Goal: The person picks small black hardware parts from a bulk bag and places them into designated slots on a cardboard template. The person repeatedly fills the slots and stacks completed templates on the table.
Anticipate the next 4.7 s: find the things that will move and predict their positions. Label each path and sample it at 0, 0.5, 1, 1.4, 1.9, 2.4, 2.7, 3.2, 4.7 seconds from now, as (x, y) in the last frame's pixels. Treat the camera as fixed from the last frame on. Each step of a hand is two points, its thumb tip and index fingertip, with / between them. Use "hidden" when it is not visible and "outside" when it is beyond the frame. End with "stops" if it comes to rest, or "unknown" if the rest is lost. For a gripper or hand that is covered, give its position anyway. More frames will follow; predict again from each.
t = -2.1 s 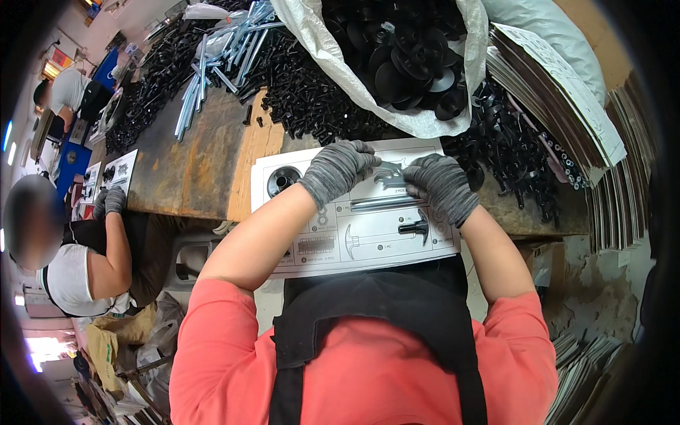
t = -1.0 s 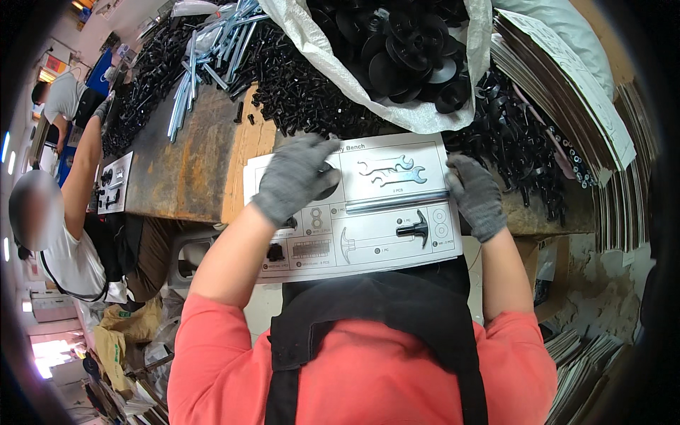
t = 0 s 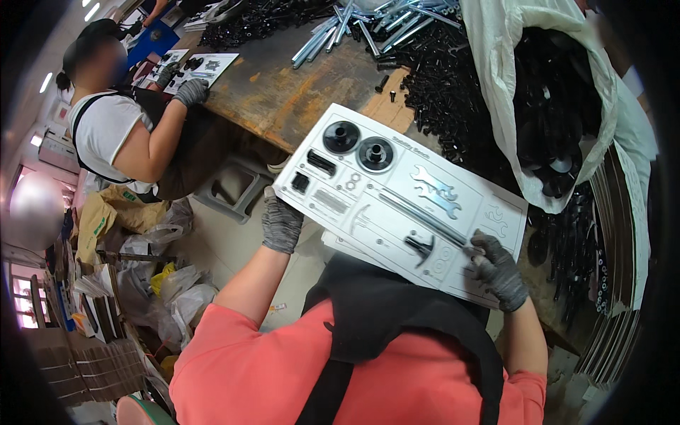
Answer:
printed cardboard template: (385, 199) (304, 160) (285, 127) (287, 118) stops
flat silver wrench: (433, 183) (339, 139) (313, 108) stops
flat silver wrench: (437, 199) (343, 153) (313, 117) stops
silver metal rods: hidden hidden hidden hidden hidden hidden (429, 94) (471, 238) (481, 243)
black round disc: hidden hidden hidden hidden (538, 247) (538, 247) (538, 247) (538, 247) (432, 186)
left hand: (266, 186)/(288, 174) (254, 173)/(268, 162) (239, 140)/(250, 133) (223, 136)/(212, 136) (311, 68)/(296, 64) (319, 57)/(319, 64) (389, 119)/(389, 114) (433, 228)/(438, 216) (381, 175)/(383, 164)
right hand: (476, 259)/(473, 243) (383, 219)/(374, 201) (458, 235)/(453, 213) (485, 243)/(481, 229) (477, 248)/(471, 242) (474, 243)/(467, 239) (504, 237)/(499, 228) (553, 278)/(560, 270) (429, 193)/(436, 180)

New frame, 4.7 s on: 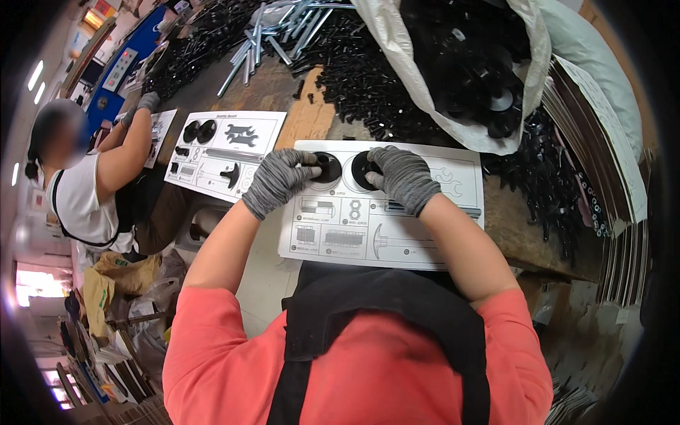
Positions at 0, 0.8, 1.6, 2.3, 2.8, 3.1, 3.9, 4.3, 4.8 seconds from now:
flat silver wrench: hidden hidden hidden hidden (555, 134) (481, 141) (423, 168) stops
flat silver wrench: hidden hidden hidden hidden (557, 144) (488, 178) (439, 194) (437, 188) (436, 186)
left hand: (315, 177)/(315, 165) (336, 165)/(331, 142) (449, 216)/(461, 197) (378, 211)/(383, 197) (398, 202)/(406, 183) (484, 159)/(482, 117) (399, 182)/(406, 166) (401, 178)/(408, 168) (393, 175)/(397, 151)
right hand: (370, 178)/(375, 163) (467, 175)/(476, 162) (533, 122)/(535, 112) (520, 107)/(522, 103) (566, 130)/(563, 138) (497, 150)/(480, 154) (455, 196)/(457, 185) (448, 192)/(452, 179) (525, 206)/(535, 200)

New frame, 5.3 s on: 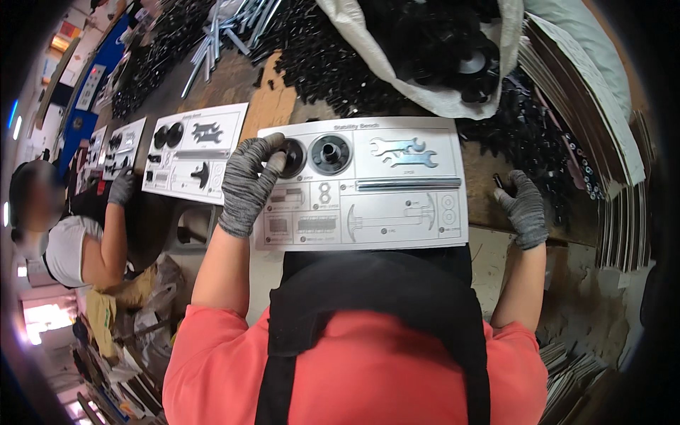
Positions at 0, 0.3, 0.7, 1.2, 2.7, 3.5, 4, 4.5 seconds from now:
black T-shaped handle: (504, 186) (423, 216) (421, 214) (423, 206) stops
short black bolts: hidden hidden hidden hidden (268, 202) (275, 225) (275, 228) (255, 218)
left hand: (281, 157)/(279, 141) (268, 168)/(267, 153) (270, 171)/(271, 156) (284, 115)/(275, 94) (274, 204)/(280, 190) (290, 235)/(287, 204) (291, 237)/(286, 212) (274, 200)/(261, 168)
right hand: (498, 194)/(507, 178) (425, 224)/(422, 211) (420, 222)/(424, 209) (448, 195)/(448, 178) (355, 104)/(349, 98) (300, 230)/(301, 214) (309, 235)/(310, 228) (335, 215)/(330, 202)

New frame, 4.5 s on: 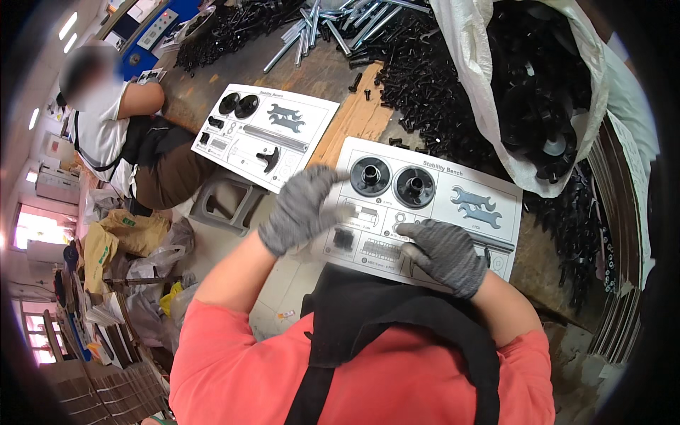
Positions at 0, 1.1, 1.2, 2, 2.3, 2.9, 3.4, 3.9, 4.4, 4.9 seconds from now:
black round disc: (370, 176) (370, 176) (370, 176) (370, 176) (370, 176) (370, 176) (370, 176) (370, 176) (370, 176) (377, 164)
short black bolts: (343, 239) (343, 239) (343, 239) (343, 239) (343, 239) (343, 239) (343, 239) (343, 239) (343, 239) (350, 224)
long black bolt: hidden hidden hidden (298, 207) (301, 199) (343, 190) (348, 189) (355, 185) (364, 195) (359, 194)
long black bolt: hidden hidden hidden (392, 223) (392, 217) (384, 208) (380, 210) (375, 211) (363, 203) (355, 198)
left hand: (349, 213)/(344, 176) (386, 118)/(389, 105) (392, 139)/(396, 125) (302, 217)/(316, 207) (304, 207)/(310, 198) (334, 194)/(330, 188) (344, 192)/(336, 188) (336, 188)/(346, 178) (349, 204)/(357, 186) (316, 232)/(310, 202)
right hand: (406, 246)/(403, 232) (421, 188)/(410, 171) (415, 177)/(403, 162) (396, 237)/(390, 219) (398, 229)/(395, 212) (393, 225)/(394, 209) (383, 214)/(384, 209) (387, 220)/(387, 207) (440, 222)/(442, 207) (514, 252)/(515, 237)

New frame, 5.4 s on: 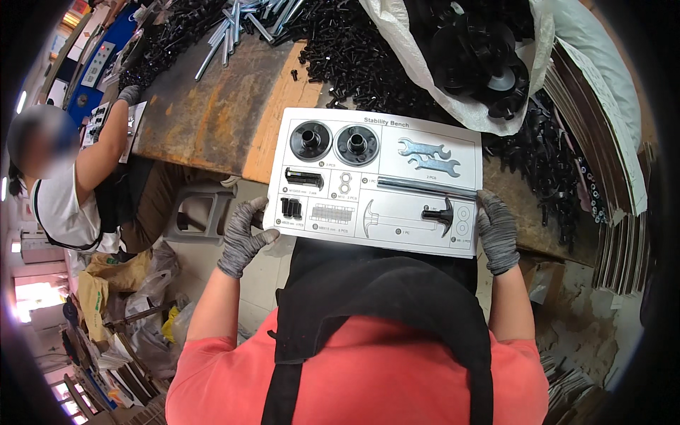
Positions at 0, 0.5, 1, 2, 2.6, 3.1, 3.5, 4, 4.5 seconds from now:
printed cardboard template: (374, 182) (372, 176) (324, 171) (217, 142) (196, 135) stops
silver metal rods: (427, 188) (425, 186) (357, 177) (229, 144) (204, 139) stops
black round disc: (310, 140) (314, 133) (259, 127) (176, 116) (166, 114) stops
black round disc: (356, 145) (363, 139) (301, 130) (196, 116) (180, 115) stops
flat silver wrench: (424, 149) (426, 152) (357, 140) (233, 116) (211, 112) stops
flat silver wrench: (435, 165) (433, 166) (373, 155) (238, 126) (212, 122) stops
black T-shaped handle: (440, 216) (439, 213) (374, 204) (228, 164) (202, 157) stops
short black bolts: (291, 208) (290, 197) (233, 186) (158, 156) (150, 153) stops
long black bolt: (304, 174) (308, 166) (253, 155) (167, 137) (157, 135) stops
long black bolt: (303, 181) (308, 172) (252, 160) (166, 141) (156, 138) stops
silver metal rods: hidden hidden hidden hidden hidden hidden hidden (569, 193) (413, 184)
left hand: (278, 234)/(264, 201) (277, 222)/(271, 188) (222, 197)/(238, 180) (186, 176)/(194, 163) (227, 168)/(215, 154) (277, 170)/(268, 143) (298, 173)/(291, 147) (349, 182)/(345, 150) (376, 184)/(374, 167)
right hand: (485, 209)/(482, 193) (480, 204)/(479, 179) (451, 212)/(445, 179) (360, 204)/(344, 174) (464, 199)/(470, 171) (546, 163)/(555, 153) (582, 192)/(589, 190) (581, 234)/(588, 226) (457, 200)/(461, 186)

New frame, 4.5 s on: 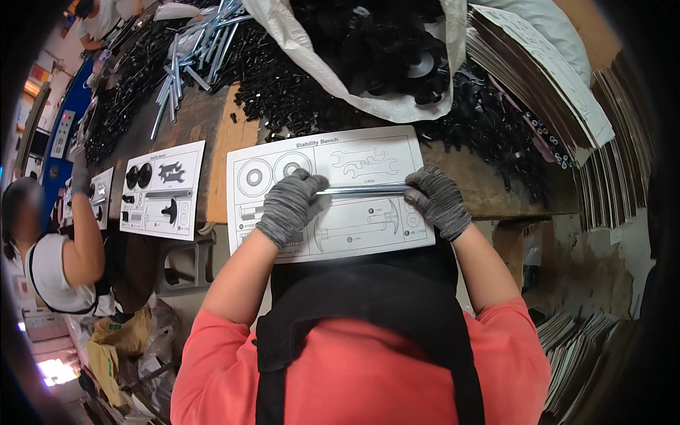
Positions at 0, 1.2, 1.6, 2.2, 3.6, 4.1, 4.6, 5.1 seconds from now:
flat silver wrench: hidden hidden hidden hidden (329, 142) (345, 149) (362, 158) (360, 155)
flat silver wrench: hidden hidden hidden hidden (391, 151) (366, 171) (371, 170) (373, 168)
left hand: (326, 200)/(322, 185) (319, 204)/(315, 183) (314, 203)/(311, 188) (305, 206)/(302, 192) (313, 142)/(314, 132) (333, 163)/(335, 133) (341, 169)/(350, 156) (368, 122)/(375, 96)
right hand: (409, 193)/(410, 179) (384, 214)/(388, 201) (386, 225)/(390, 206) (416, 183)/(415, 165) (406, 156)/(406, 136) (387, 178)/(384, 157) (391, 175)/(393, 163) (426, 113)/(426, 93)

